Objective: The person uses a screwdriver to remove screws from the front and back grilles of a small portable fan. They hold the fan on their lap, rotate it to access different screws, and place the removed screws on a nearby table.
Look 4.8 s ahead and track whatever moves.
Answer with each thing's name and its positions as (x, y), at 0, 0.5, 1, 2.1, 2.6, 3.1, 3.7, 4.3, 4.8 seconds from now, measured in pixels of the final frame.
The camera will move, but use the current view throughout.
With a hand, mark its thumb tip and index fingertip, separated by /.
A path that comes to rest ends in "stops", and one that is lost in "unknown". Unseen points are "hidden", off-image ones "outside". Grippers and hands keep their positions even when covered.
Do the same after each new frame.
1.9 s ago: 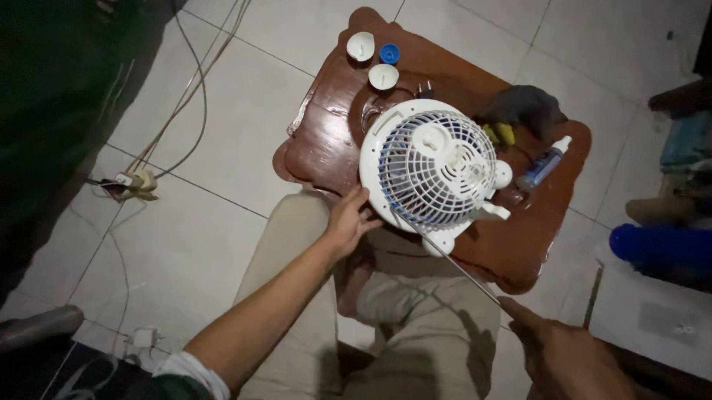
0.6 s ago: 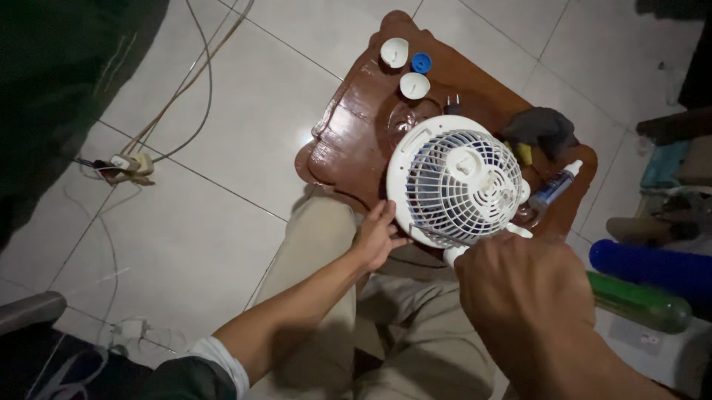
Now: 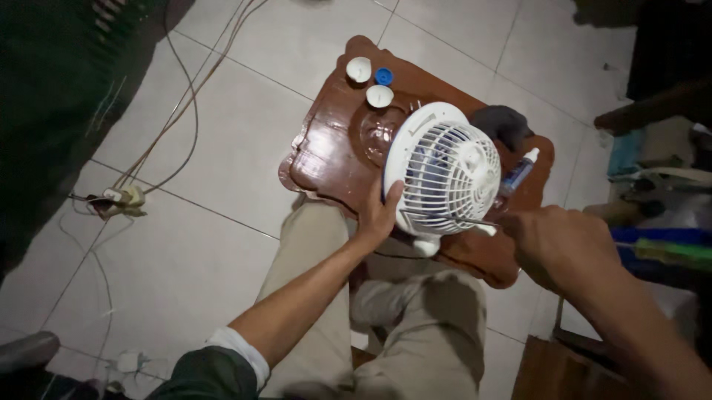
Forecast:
small white and blue fan: (442, 178) (440, 230) (406, 275) (411, 290) (412, 288) (400, 287) (404, 288) (403, 288) (409, 284)
long screwdriver with green handle: (556, 236) (561, 325) (525, 338) (537, 327) (527, 328) (498, 316) (490, 320) (485, 319) (492, 312)
left hand: (400, 182)/(393, 162) (429, 209)/(416, 170) (419, 226)/(398, 200) (442, 302)/(457, 292) (435, 305)/(454, 293) (364, 301)/(392, 208) (373, 303)/(394, 213) (372, 306)/(393, 213) (395, 292)/(389, 224)
right hand: (520, 235)/(500, 223) (526, 314)/(506, 296) (498, 321)/(479, 331) (555, 325)/(546, 302) (597, 352)/(589, 378) (573, 332)/(570, 355) (564, 348)/(572, 365) (578, 371)/(565, 331) (579, 353)/(565, 347)

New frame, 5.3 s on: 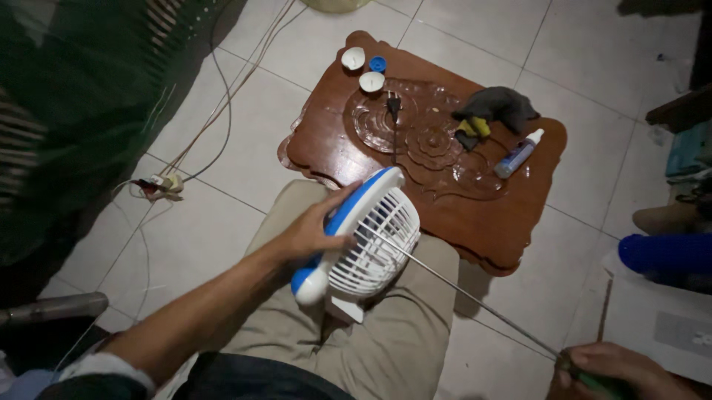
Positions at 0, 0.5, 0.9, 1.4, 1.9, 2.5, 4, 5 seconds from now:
small white and blue fan: (367, 241) (370, 212) (381, 216) (377, 214) (376, 213) (376, 215) (373, 212) (372, 210)
long screwdriver with green handle: (492, 312) (472, 309) (482, 292) (492, 284) (487, 275) (504, 270) (496, 254) (501, 247)
left hand: (354, 247)/(361, 184) (368, 189)/(381, 158) (361, 197)/(384, 159) (365, 204)/(378, 149) (365, 199)/(377, 148) (366, 183)/(384, 146) (364, 178)/(376, 167) (365, 179)/(374, 167)
right hand: (565, 345)/(569, 378) (534, 348)/(525, 373) (545, 343)/(536, 372) (548, 334)/(552, 347) (569, 360)/(560, 320) (573, 315)/(573, 343) (580, 321)/(586, 310) (579, 304)/(591, 293)

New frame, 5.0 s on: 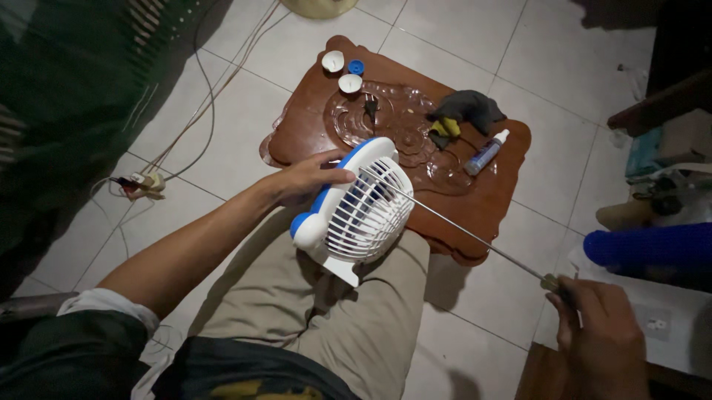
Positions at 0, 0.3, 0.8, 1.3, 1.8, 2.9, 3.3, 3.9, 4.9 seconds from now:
small white and blue fan: (358, 207) (360, 209) (360, 209) (357, 211) (357, 211) (354, 217) (356, 218) (351, 218) (353, 226)
long screwdriver with green handle: (481, 241) (480, 244) (482, 250) (480, 247) (490, 235) (491, 245) (492, 257) (483, 268) (483, 271)
left hand: (352, 176)/(361, 165) (355, 179)/(361, 169) (355, 182)/(362, 168) (357, 184)/(364, 167) (353, 185)/(354, 172) (359, 205)/(363, 161) (399, 234)/(423, 221) (325, 214)/(340, 167) (326, 225)/(348, 158)
right hand: (552, 293)/(563, 283) (535, 286)/(547, 277) (544, 304)/(553, 301) (537, 304)/(547, 282) (572, 275)/(577, 257) (555, 291)/(567, 264) (579, 309)/(581, 275) (564, 295)/(560, 324) (585, 343)/(576, 300)

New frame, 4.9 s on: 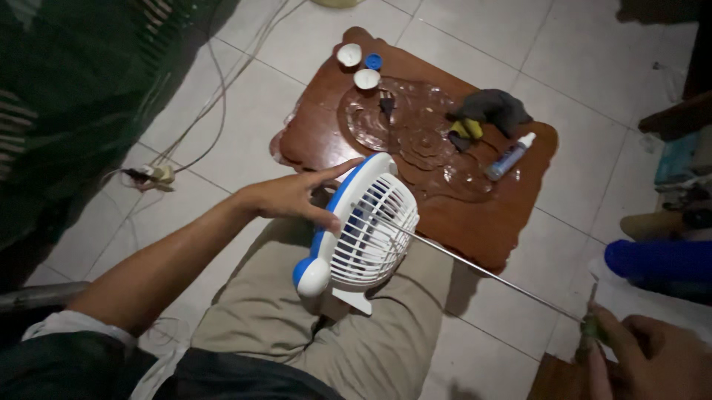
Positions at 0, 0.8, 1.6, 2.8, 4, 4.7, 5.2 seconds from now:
long screwdriver with green handle: (495, 277) (494, 294) (502, 308) (491, 303) (485, 294) (487, 298) (497, 279)
right hand: (601, 356)/(593, 312) (574, 351)/(566, 337) (582, 352)/(586, 380) (569, 369)/(566, 357) (568, 364)/(570, 325) (568, 333)/(567, 356) (601, 348)/(595, 312)

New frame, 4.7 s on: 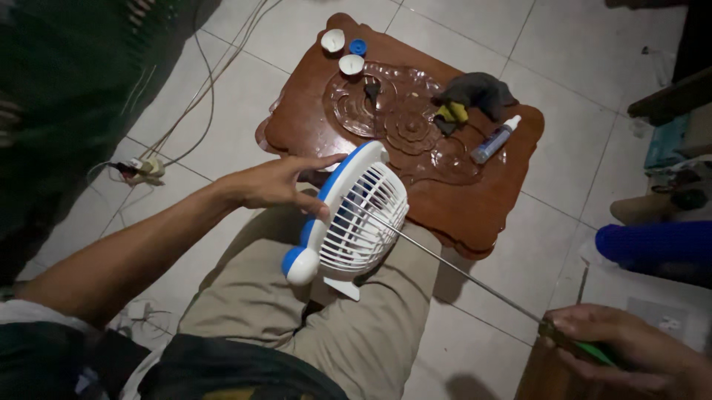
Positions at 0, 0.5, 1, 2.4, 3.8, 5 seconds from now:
long screwdriver with green handle: (476, 282) (484, 262) (465, 272) (466, 275) (477, 268) (493, 270)
left hand: (324, 218)/(347, 157) (323, 217)/(342, 155) (326, 211)/(352, 146) (324, 208)/(344, 160) (316, 232)/(348, 158) (443, 261)/(453, 253)
right hand: (555, 314)/(554, 337) (586, 326)/(580, 291) (528, 330)/(528, 311) (542, 340)/(554, 308) (574, 338)/(572, 295) (638, 324)/(615, 319)

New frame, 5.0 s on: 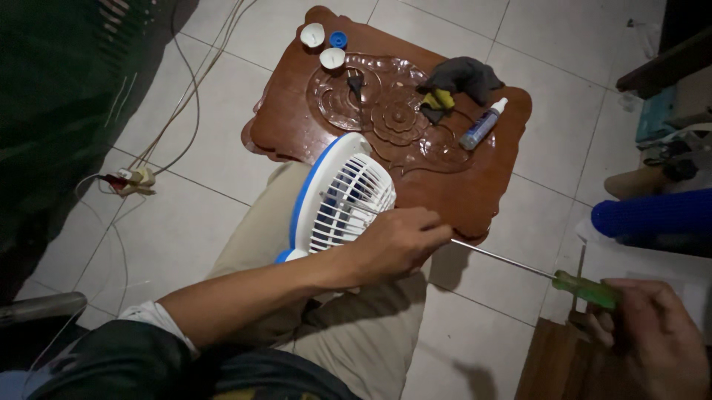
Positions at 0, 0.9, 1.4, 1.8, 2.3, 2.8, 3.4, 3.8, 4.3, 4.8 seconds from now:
long screwdriver with green handle: (484, 252) (491, 266) (498, 259) (478, 263) (470, 264) (475, 260) (481, 267) (481, 271) (462, 299) (519, 266)
left hand: (433, 248)/(441, 239) (425, 258)/(441, 248) (430, 252)/(446, 243) (429, 263)/(442, 248) (420, 255)/(440, 245) (559, 313)/(552, 303) (569, 326)/(566, 307) (529, 320)/(535, 305) (504, 364)/(511, 360) (460, 298)/(481, 270)
right hand: (632, 295)/(609, 291) (674, 287)/(637, 278) (697, 292)/(669, 301) (708, 310)/(647, 329) (659, 299)/(595, 317) (628, 301)/(588, 317) (602, 332)/(603, 310) (594, 351)/(605, 319) (539, 383)/(545, 354) (521, 352)/(530, 349)

